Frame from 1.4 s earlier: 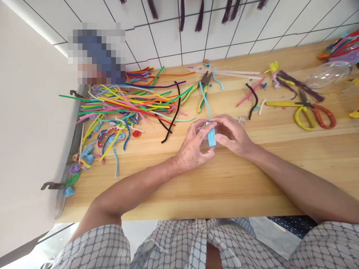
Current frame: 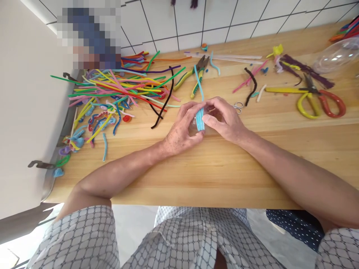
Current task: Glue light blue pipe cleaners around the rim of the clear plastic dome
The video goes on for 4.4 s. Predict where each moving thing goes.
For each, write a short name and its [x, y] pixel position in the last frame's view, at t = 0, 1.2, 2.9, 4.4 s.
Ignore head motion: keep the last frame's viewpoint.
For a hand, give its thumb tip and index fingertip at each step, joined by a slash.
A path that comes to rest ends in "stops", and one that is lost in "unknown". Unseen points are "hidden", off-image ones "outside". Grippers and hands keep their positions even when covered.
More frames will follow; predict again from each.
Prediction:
right hand: [200, 118]/[200, 109] [204, 116]/[199, 102] [201, 123]/[198, 105] [202, 128]/[199, 106]

